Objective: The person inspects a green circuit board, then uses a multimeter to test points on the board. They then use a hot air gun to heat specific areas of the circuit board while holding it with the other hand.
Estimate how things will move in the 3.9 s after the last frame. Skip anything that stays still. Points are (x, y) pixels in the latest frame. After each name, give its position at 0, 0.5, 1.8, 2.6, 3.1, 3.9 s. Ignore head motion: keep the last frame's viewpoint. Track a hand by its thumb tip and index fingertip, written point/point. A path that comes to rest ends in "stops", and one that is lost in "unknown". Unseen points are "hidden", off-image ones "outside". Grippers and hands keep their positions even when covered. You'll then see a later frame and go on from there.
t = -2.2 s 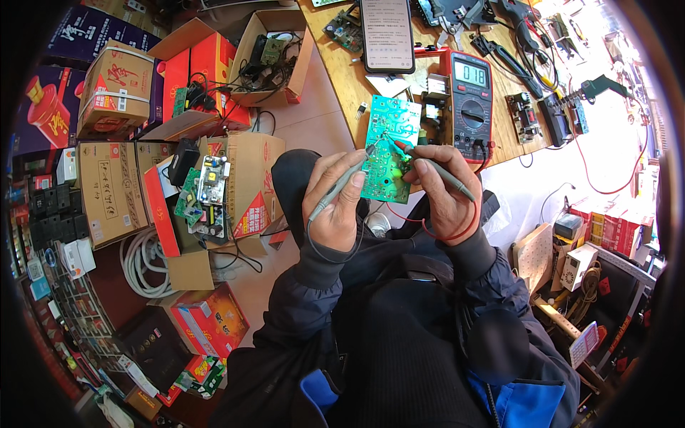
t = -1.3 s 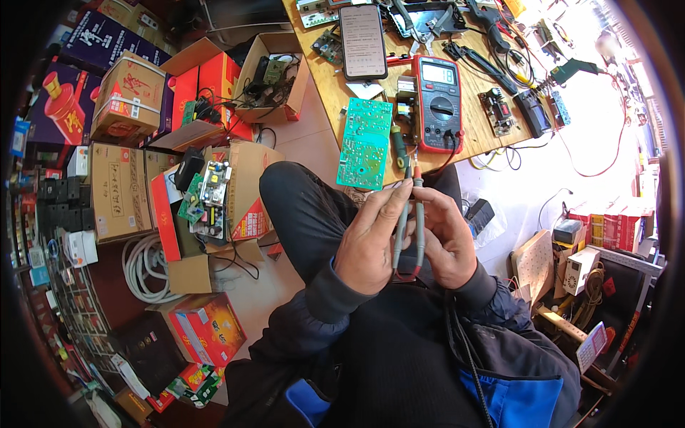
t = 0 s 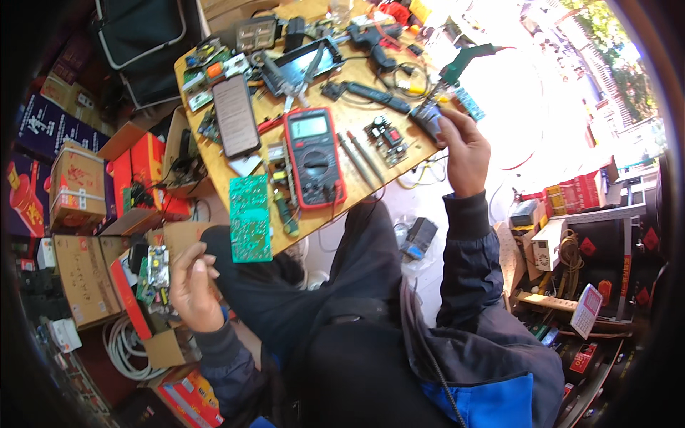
green soldering gun: (460, 62) (457, 64) (316, 219) (290, 220) stops
left hand: (197, 263)/(199, 247) (202, 271)/(205, 255) (244, 203)/(236, 198) (246, 200)/(239, 197) (245, 198)/(238, 192) (246, 201)/(240, 183)
right hand: (440, 121)/(441, 111) (454, 53)/(453, 62) (342, 220)/(345, 190) (304, 225)/(306, 202) unknown

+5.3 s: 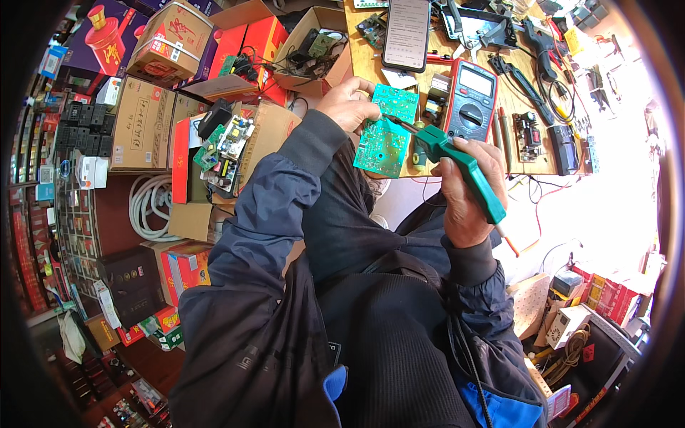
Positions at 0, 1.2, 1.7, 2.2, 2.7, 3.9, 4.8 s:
green soldering gun: (443, 147) (445, 149) (446, 151) (442, 150) (439, 149) (453, 158) (457, 166)
left hand: (380, 111)/(379, 95) (377, 112)/(380, 95) (376, 114)/(378, 96) (379, 115)/(380, 95) (377, 114)/(380, 96) (372, 128)/(373, 113) (364, 122)/(369, 114)
right hand: (442, 163)/(458, 143) (445, 164)/(460, 145) (446, 168)/(463, 145) (441, 163)/(456, 143) (439, 165)/(455, 144) (450, 176)/(471, 153) (453, 184)/(476, 163)

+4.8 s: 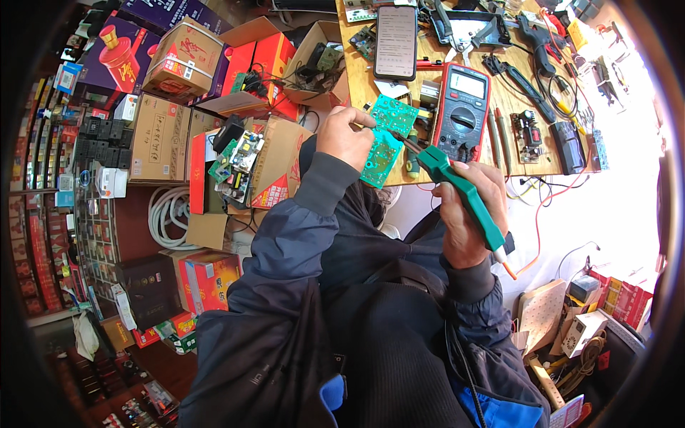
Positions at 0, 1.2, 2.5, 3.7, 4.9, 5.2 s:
green soldering gun: (443, 170) (427, 162) (442, 169) (433, 171) (458, 175) (464, 180)
left hand: (362, 133)/(367, 125) (372, 132)/(376, 126) (373, 134)/(377, 127) (377, 134)/(373, 129) (353, 90)/(351, 91) (343, 74)/(345, 76)
right hand: (441, 189)/(461, 166) (423, 179)/(439, 155) (439, 188)/(456, 164) (429, 190)/(447, 165) (454, 198)/(477, 173) (462, 201)/(484, 180)

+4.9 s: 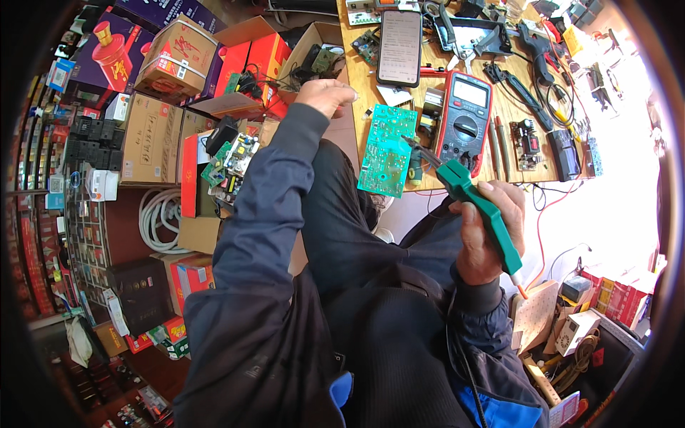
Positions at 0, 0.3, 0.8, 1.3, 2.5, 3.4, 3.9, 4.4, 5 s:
green soldering gun: (463, 185) (470, 190) (546, 208) (575, 253) (566, 247) (563, 248) (563, 248) (562, 252) (561, 231)
left hand: (353, 94)/(351, 95) (343, 77)/(345, 80) (355, 109)/(348, 115) (489, 176)/(491, 161) (480, 201)/(485, 173) (482, 171)/(486, 155) (484, 167)/(484, 155) (493, 169)/(491, 156) (380, 187)/(380, 185)
right hand: (459, 207)/(483, 184) (467, 210)/(489, 190) (552, 233)/(566, 210) (576, 268)/(587, 259) (566, 261)/(577, 252) (564, 262)/(574, 251) (563, 262)/(574, 253) (563, 264)/(573, 255) (568, 252)/(577, 234)

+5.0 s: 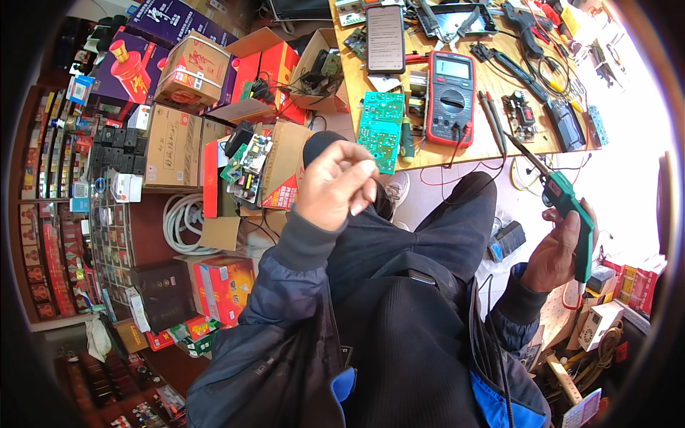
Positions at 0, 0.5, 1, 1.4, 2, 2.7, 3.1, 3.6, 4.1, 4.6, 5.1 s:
green soldering gun: (564, 197) (526, 174) (486, 159) (475, 157) (471, 158) (475, 161) (475, 161) stops
left hand: (368, 161)/(369, 160) (330, 144)/(338, 141) (334, 132)/(340, 131) (334, 129)/(341, 128) (337, 126)/(346, 123) (340, 123)/(348, 119) (345, 127)/(351, 118) (340, 123)/(349, 120) (339, 123)/(347, 122) (344, 127)/(345, 125) (343, 125)/(348, 114)
right hand: (574, 218)/(582, 199) (544, 195)/(553, 170) (501, 174)/(513, 148) (490, 171)/(501, 144) (483, 173)/(493, 147) stops

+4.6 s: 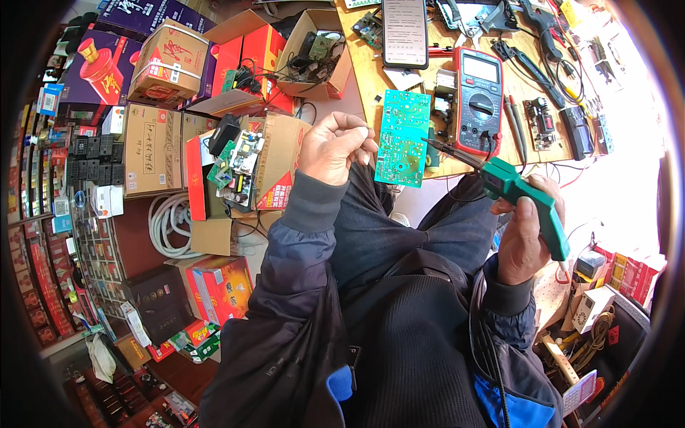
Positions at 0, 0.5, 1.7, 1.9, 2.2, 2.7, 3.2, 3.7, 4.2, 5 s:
green soldering gun: (510, 184) (508, 183) (529, 181) (528, 182) (524, 182) (520, 182) stops
left hand: (359, 129)/(360, 127) (359, 128)/(363, 114) (359, 132)/(366, 122) (355, 135)/(362, 123) (352, 136)/(359, 124) (348, 135)/(357, 126) (346, 135)/(357, 128) (346, 136)/(357, 131) (352, 139)/(361, 126) (342, 137)/(352, 133)
right hand: (523, 202)/(531, 173) (522, 201)/(530, 171) (546, 201)/(554, 173) (545, 202)/(553, 175) (543, 202)/(550, 174) (539, 201)/(547, 174) (535, 203)/(543, 175) stops

